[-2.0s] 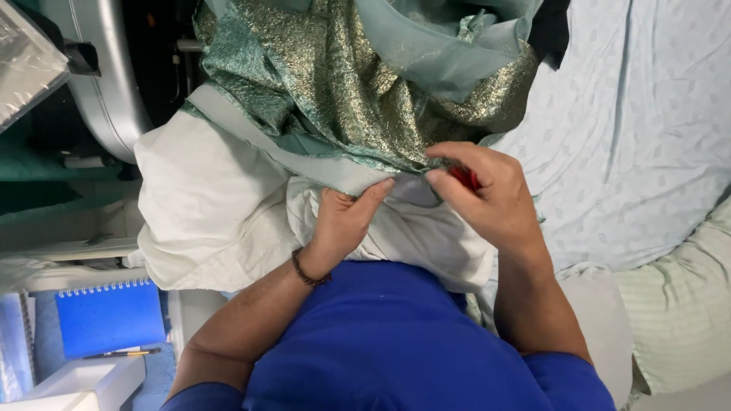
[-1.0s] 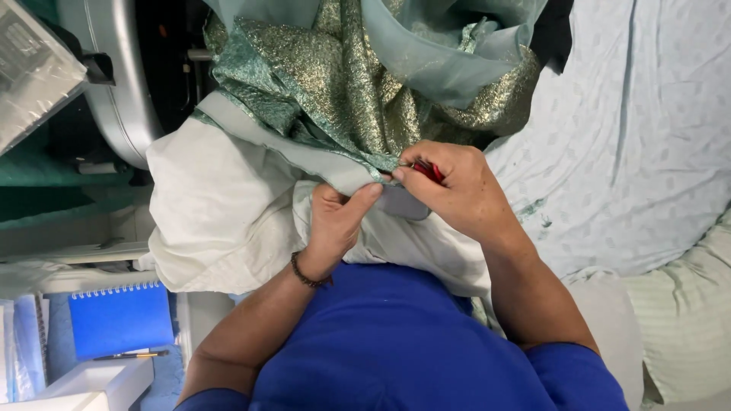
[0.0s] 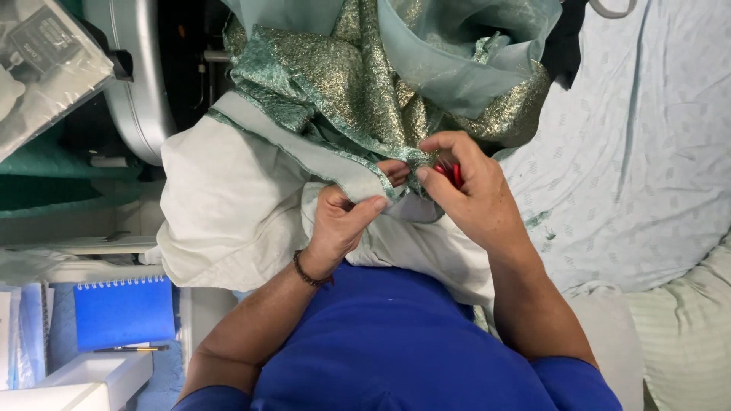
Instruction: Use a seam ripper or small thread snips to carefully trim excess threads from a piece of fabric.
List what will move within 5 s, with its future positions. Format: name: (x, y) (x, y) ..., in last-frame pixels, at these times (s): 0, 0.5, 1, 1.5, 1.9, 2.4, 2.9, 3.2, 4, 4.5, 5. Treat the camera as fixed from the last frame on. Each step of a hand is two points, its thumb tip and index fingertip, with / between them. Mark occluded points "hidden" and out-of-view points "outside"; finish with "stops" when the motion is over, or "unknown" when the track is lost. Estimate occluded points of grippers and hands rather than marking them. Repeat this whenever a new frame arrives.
red thread snips: (452, 174) (429, 169) (432, 171) (519, 192) (451, 184) (501, 201) (474, 249) (469, 233) (457, 189) (444, 189) (422, 187)
green and gold metallic garment: (388, 91) (392, 87) (392, 87) (375, 84) (394, 85) (389, 80) (381, 79) (383, 84) (378, 88) stops
left hand: (394, 198)/(394, 177) (395, 199)/(393, 187) (399, 194)/(398, 182) (385, 192)/(382, 177) (400, 200)/(398, 179) (384, 192)/(381, 174) (410, 179)/(388, 203) (418, 186)/(413, 166) (428, 190)/(422, 172) (433, 196)/(424, 173) (428, 197)/(421, 169)
right hand: (424, 171)/(422, 148) (406, 163)/(397, 161) (411, 166)/(406, 169) (493, 192)/(488, 184) (422, 184)/(417, 177) (461, 198)/(456, 199) (446, 252)/(437, 227) (460, 208)/(449, 192) (443, 188)/(443, 153) (435, 188)/(430, 164) (412, 186)/(410, 169)

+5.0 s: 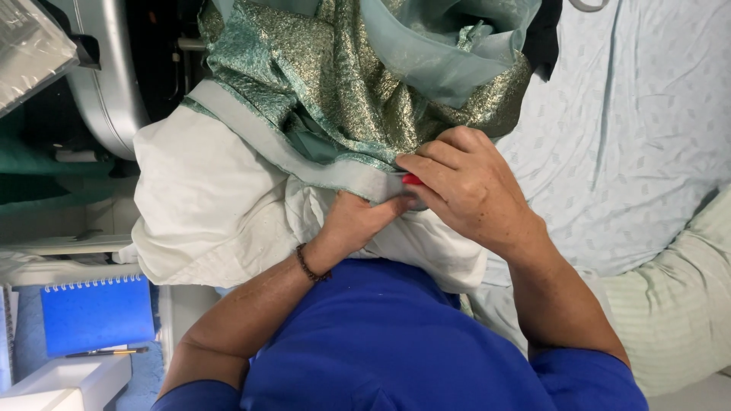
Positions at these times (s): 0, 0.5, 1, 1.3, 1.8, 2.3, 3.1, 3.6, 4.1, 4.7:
red thread snips: (413, 180) (460, 195) (460, 187) (527, 156) (513, 188) (449, 167) (446, 164) (449, 181) (437, 184) (432, 181)
green and gold metallic garment: (368, 76) (366, 77) (365, 73) (300, 50) (366, 68) (378, 74) (376, 75) (374, 78) (373, 71) (371, 63)
left hand: (419, 190)/(411, 162) (416, 197)/(406, 178) (411, 194)/(401, 174) (346, 152)/(335, 128) (383, 169)/(376, 152) (392, 169)/(385, 149) (395, 168)/(391, 159) (373, 167)/(367, 158) (381, 163)/(375, 155) (390, 152)/(383, 145)
right hand: (404, 179)/(401, 162) (424, 193)/(425, 179) (434, 182)/(433, 181) (506, 154)/(505, 152) (485, 183)/(483, 163) (419, 161)/(413, 155) (418, 159)/(414, 162) (432, 184)/(438, 161) (428, 191)/(427, 165) (417, 187)/(412, 143)

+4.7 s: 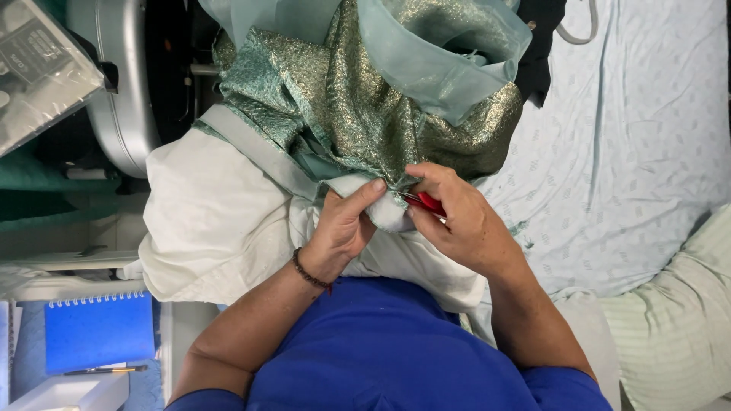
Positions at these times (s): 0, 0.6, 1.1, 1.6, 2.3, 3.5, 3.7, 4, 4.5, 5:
red thread snips: (425, 202) (420, 194) (426, 194) (423, 191) (424, 191) (432, 173) (429, 194) stops
left hand: (385, 175)/(380, 169) (381, 176)/(376, 165) (382, 172)/(375, 164) (382, 170)/(376, 167) (387, 170)/(379, 168) (385, 193)/(376, 171) (384, 191)/(374, 168) (383, 191)/(372, 174) (391, 184)/(381, 169) (392, 184)/(380, 173)
right hand: (411, 208)/(406, 166) (410, 198)/(403, 184) (414, 196)/(409, 177) (412, 198)/(412, 175) (414, 196)/(412, 177) (419, 180)/(426, 147) (418, 199)/(416, 178) (416, 199)/(416, 178) (415, 199)/(414, 181) (418, 200)/(418, 183)

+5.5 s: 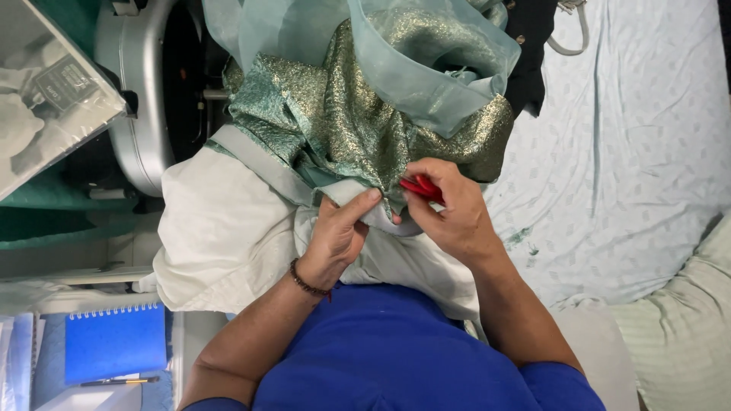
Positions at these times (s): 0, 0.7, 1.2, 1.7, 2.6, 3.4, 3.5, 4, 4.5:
red thread snips: (421, 188) (414, 207) (412, 205) (422, 186) (433, 198) (426, 205) (418, 205) (418, 205) (424, 180)
left hand: (388, 194)/(376, 193) (378, 198)/(368, 194) (381, 195)/(372, 191) (374, 187)/(370, 185) (376, 186)/(366, 191) (375, 188)/(368, 195) (375, 187)/(368, 192) (379, 189)/(371, 192) (381, 188)/(371, 194)
right hand: (408, 193)/(410, 168) (408, 215)/(409, 190) (399, 212)/(404, 187) (406, 188)/(410, 165) (414, 198)/(422, 177) (409, 210)/(419, 193) (405, 211)/(412, 193) (404, 209)/(411, 193) (407, 182)/(413, 154)

